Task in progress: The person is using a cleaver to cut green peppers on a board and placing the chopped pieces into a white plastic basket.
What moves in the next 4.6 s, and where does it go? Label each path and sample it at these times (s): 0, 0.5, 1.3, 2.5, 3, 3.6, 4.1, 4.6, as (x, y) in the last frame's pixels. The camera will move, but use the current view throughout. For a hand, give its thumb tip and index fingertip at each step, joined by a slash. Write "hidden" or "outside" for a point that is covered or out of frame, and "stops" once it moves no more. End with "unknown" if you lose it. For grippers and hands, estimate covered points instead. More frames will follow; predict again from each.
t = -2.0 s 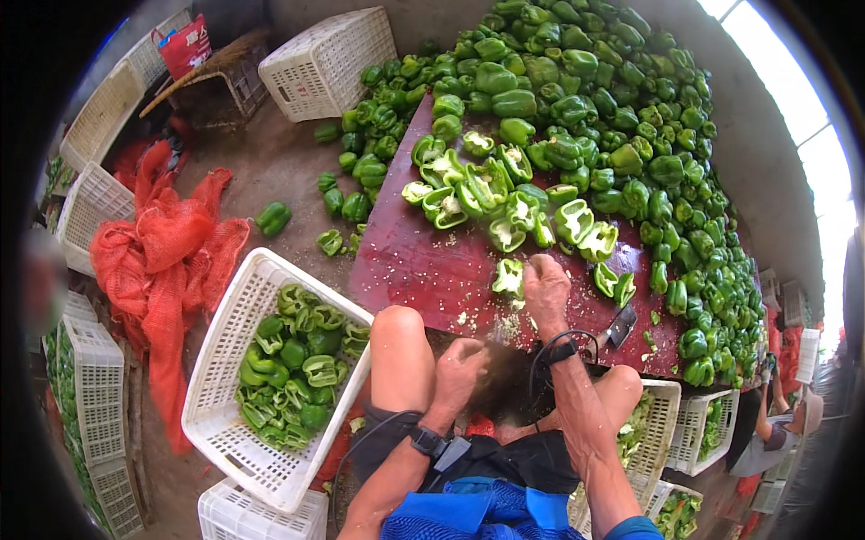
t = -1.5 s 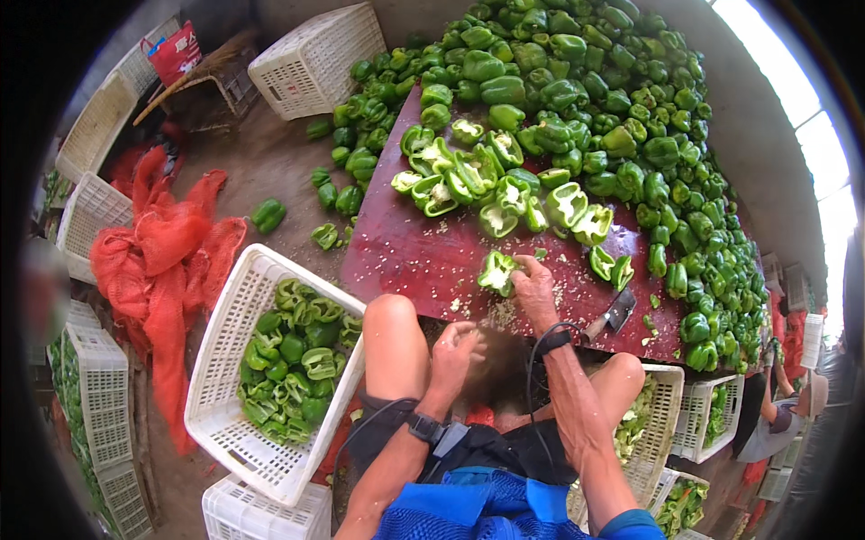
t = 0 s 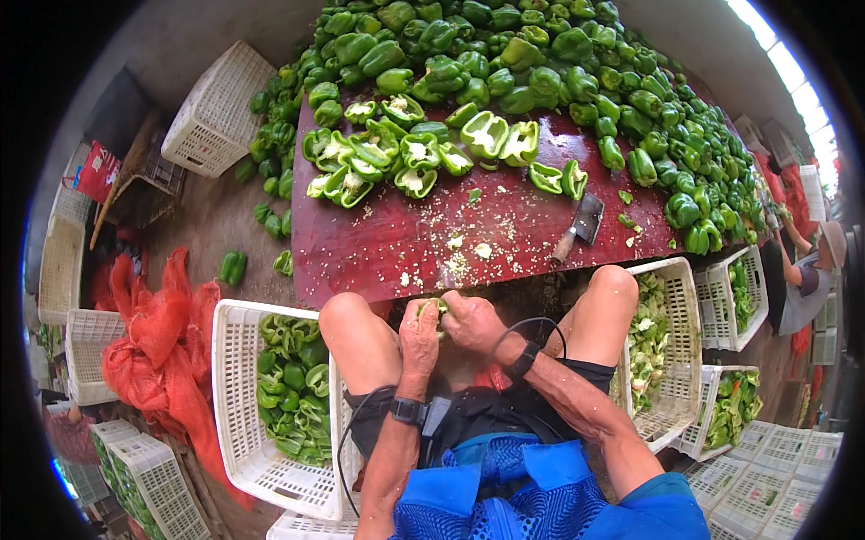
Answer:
green pepper half: (432, 313) (432, 318) (484, 222) hidden hidden hidden hidden hidden
large green pepper half: (520, 143) (520, 143) (520, 143) (520, 143) (520, 143) (511, 146) (451, 266) (440, 314)
left hand: (431, 304)/(437, 305) (414, 302)/(431, 295) (408, 298)/(425, 289) (461, 304)/(463, 302) (447, 303)/(450, 300) (445, 311)/(446, 308) (405, 291)/(439, 281) (424, 305)/(420, 291)
right hand: (443, 316)/(447, 307) (545, 283)/(528, 275) (484, 228)/(496, 216) (497, 184)/(513, 181) (462, 284)/(464, 278) (527, 150)/(530, 165) (482, 264)/(481, 263) (444, 313)/(463, 303)

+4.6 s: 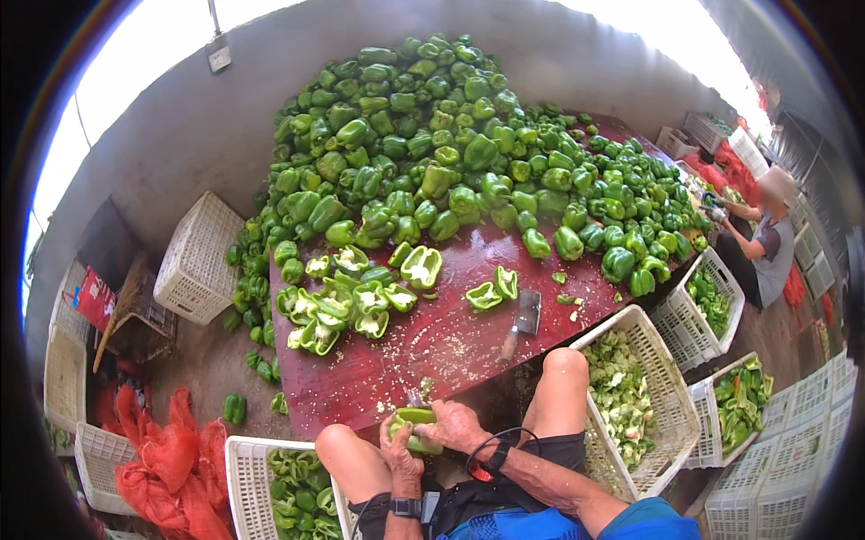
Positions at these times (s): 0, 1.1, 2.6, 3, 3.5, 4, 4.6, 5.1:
cleaver with wooden handle: (523, 320) (523, 320) (523, 320) (523, 320) (523, 320) (527, 313) (415, 415) (416, 424)
large green pepper half: (414, 429) (389, 428) (405, 434) (402, 438) (394, 422) (417, 422) (413, 427) (419, 416)
left hand: (401, 425)/(396, 414) (363, 427)/(370, 417) (369, 422)/(390, 412) (372, 423)/(402, 408) (409, 427)/(411, 406) (442, 425)/(420, 410) (434, 432)/(410, 420) (433, 430)/(425, 426)
right hand: (419, 428)/(436, 416) (443, 416)/(423, 403) (450, 470)/(453, 464) (423, 452)/(419, 430) (433, 440)/(426, 406) (509, 332)/(530, 330) (460, 439)/(448, 416) (457, 443)/(446, 427)

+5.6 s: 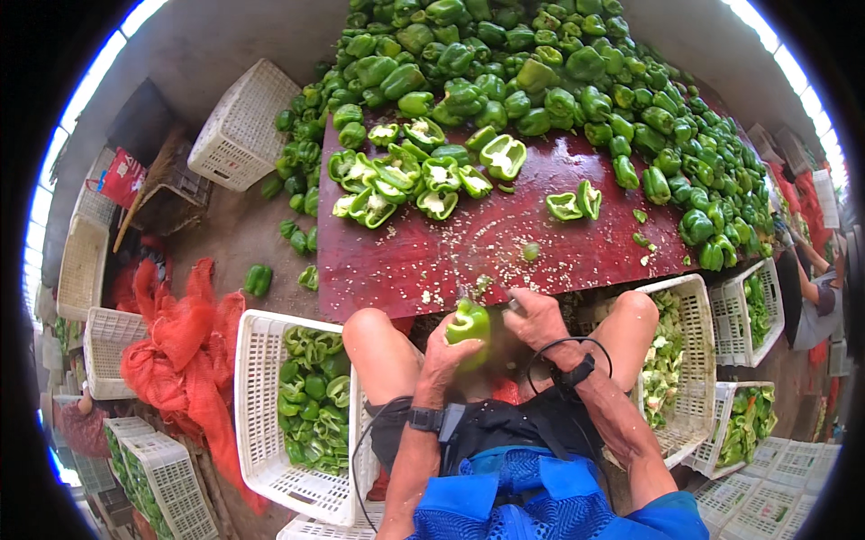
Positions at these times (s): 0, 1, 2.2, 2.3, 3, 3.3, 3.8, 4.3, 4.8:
cleaver with wooden handle: (515, 305) (480, 252) stops
large green pepper half: (469, 328) (302, 371) hidden hidden hidden hidden hidden hidden hidden
small green pepper half: (589, 198) (589, 198) (539, 228) (493, 295) (488, 339) (491, 332) (507, 331) (514, 321) (507, 324)
left hand: (480, 342)/(474, 317) (445, 317)/(451, 313) (452, 311)/(465, 303) (440, 304)/(463, 296) (470, 322)/(472, 300) (483, 322)/(482, 301) (492, 315)/(491, 301) (494, 323)/(492, 305) (482, 323)/(489, 312)
right hand: (511, 312)/(513, 294) (360, 352)/(356, 313) (544, 235)/(545, 228) (499, 291)/(493, 273) (503, 319)/(488, 308) (585, 296)/(561, 292) (561, 337)/(565, 332) (510, 339)/(510, 332) (489, 351)/(487, 347)

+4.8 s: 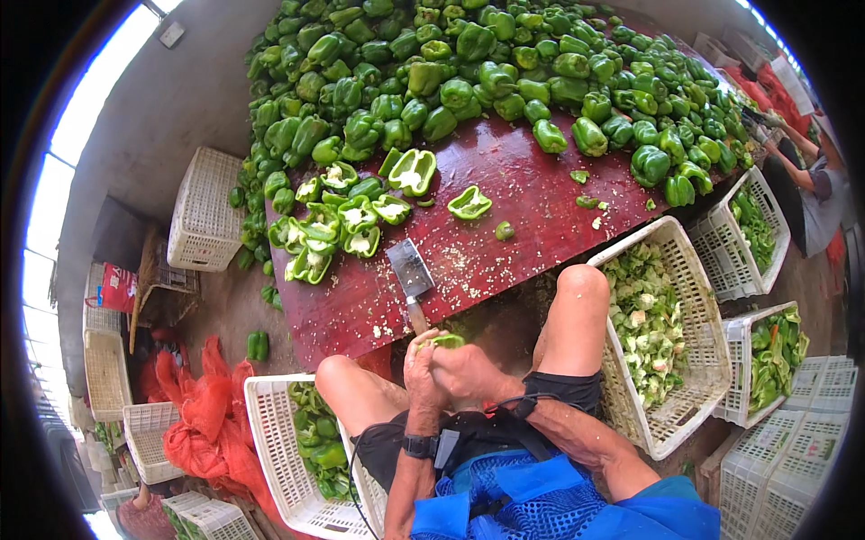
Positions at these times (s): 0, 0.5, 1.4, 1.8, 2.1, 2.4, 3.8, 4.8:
small green pepper half: (446, 342) (284, 417) hidden hidden hidden hidden hidden hidden
small green pepper half: (469, 204) (469, 204) (469, 204) (472, 211) (454, 253) (419, 353) (420, 342) (462, 359)
left hand: (429, 344)/(435, 331) (270, 413)/(269, 406) (333, 451)/(330, 450) (302, 408)/(297, 398) (404, 342)/(415, 328) (406, 337)/(424, 327) (406, 350)/(416, 340) (452, 363)/(452, 341)
right hand: (436, 371)/(436, 367) (498, 241)/(495, 239) (542, 205)/(542, 204) (487, 215)/(488, 202) (473, 258)/(472, 247) (437, 343)/(429, 333) (425, 366)/(426, 361) (468, 379)/(468, 363)

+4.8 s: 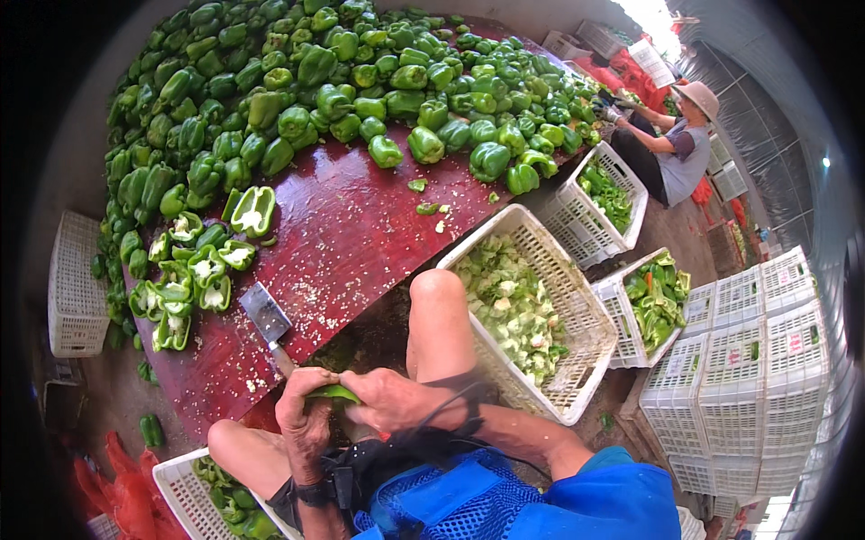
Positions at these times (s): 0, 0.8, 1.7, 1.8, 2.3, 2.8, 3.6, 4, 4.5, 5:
small green pepper half: (334, 393) (273, 376) hidden hidden hidden hidden hidden hidden hidden hidden
large green pepper half: (253, 211) (253, 211) (266, 222) (269, 233) (284, 403) (288, 412) (298, 401) (321, 428) (295, 422) (304, 391)
left hand: (327, 400)/(320, 378) (237, 405)/(247, 369) (282, 396)/(284, 384) (278, 396)/(280, 384) (258, 412)/(275, 382) (267, 419)/(278, 383) (264, 411)/(278, 367) (302, 407)/(317, 383) (279, 415)/(278, 395) (321, 378)/(304, 352)
right hand: (348, 411)/(343, 396) (296, 379)/(285, 367) (267, 237)/(268, 226) (265, 251)/(264, 239) (292, 431)/(278, 408) (294, 444)/(276, 428) (425, 315)/(424, 302) (331, 422)/(325, 410) (448, 282)/(445, 270) (305, 415)/(287, 362)

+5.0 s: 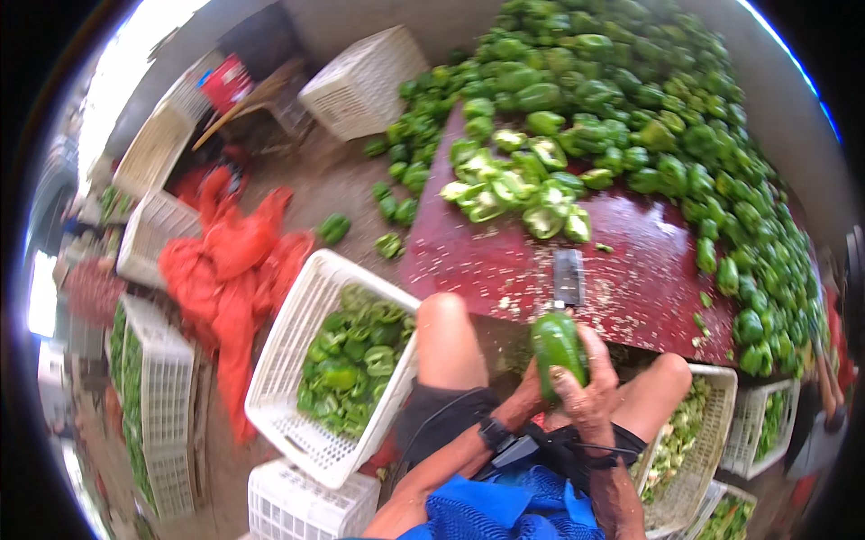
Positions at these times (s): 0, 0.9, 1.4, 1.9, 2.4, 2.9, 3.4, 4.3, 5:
large green pepper half: (557, 354) (324, 376) (325, 362) hidden hidden hidden hidden hidden hidden
green pepper half: hidden (492, 179) (518, 182) (522, 271) (510, 294) (516, 324) (532, 312) (512, 329) (519, 333)
green pepper half: (577, 224) (577, 224) (583, 233) (612, 251) stops
green pepper half: (551, 197) (551, 197) (563, 208) (569, 228) stops
left hand: (569, 357)/(572, 329) (329, 379)/(319, 370) (351, 373)/(345, 360) (468, 300)/(470, 282) (500, 303)/(498, 291) (504, 300)/(519, 299) (514, 313)/(524, 304) (487, 303)/(508, 314) (492, 299)/(516, 308)
right hand: (557, 371)/(581, 328) (469, 258)/(466, 243) (522, 212)/(521, 197) (540, 253)/(537, 242) (523, 295)/(525, 279) (531, 317)/(528, 296) (512, 322)/(512, 319) (497, 361)/(500, 360) (577, 372)/(581, 361)

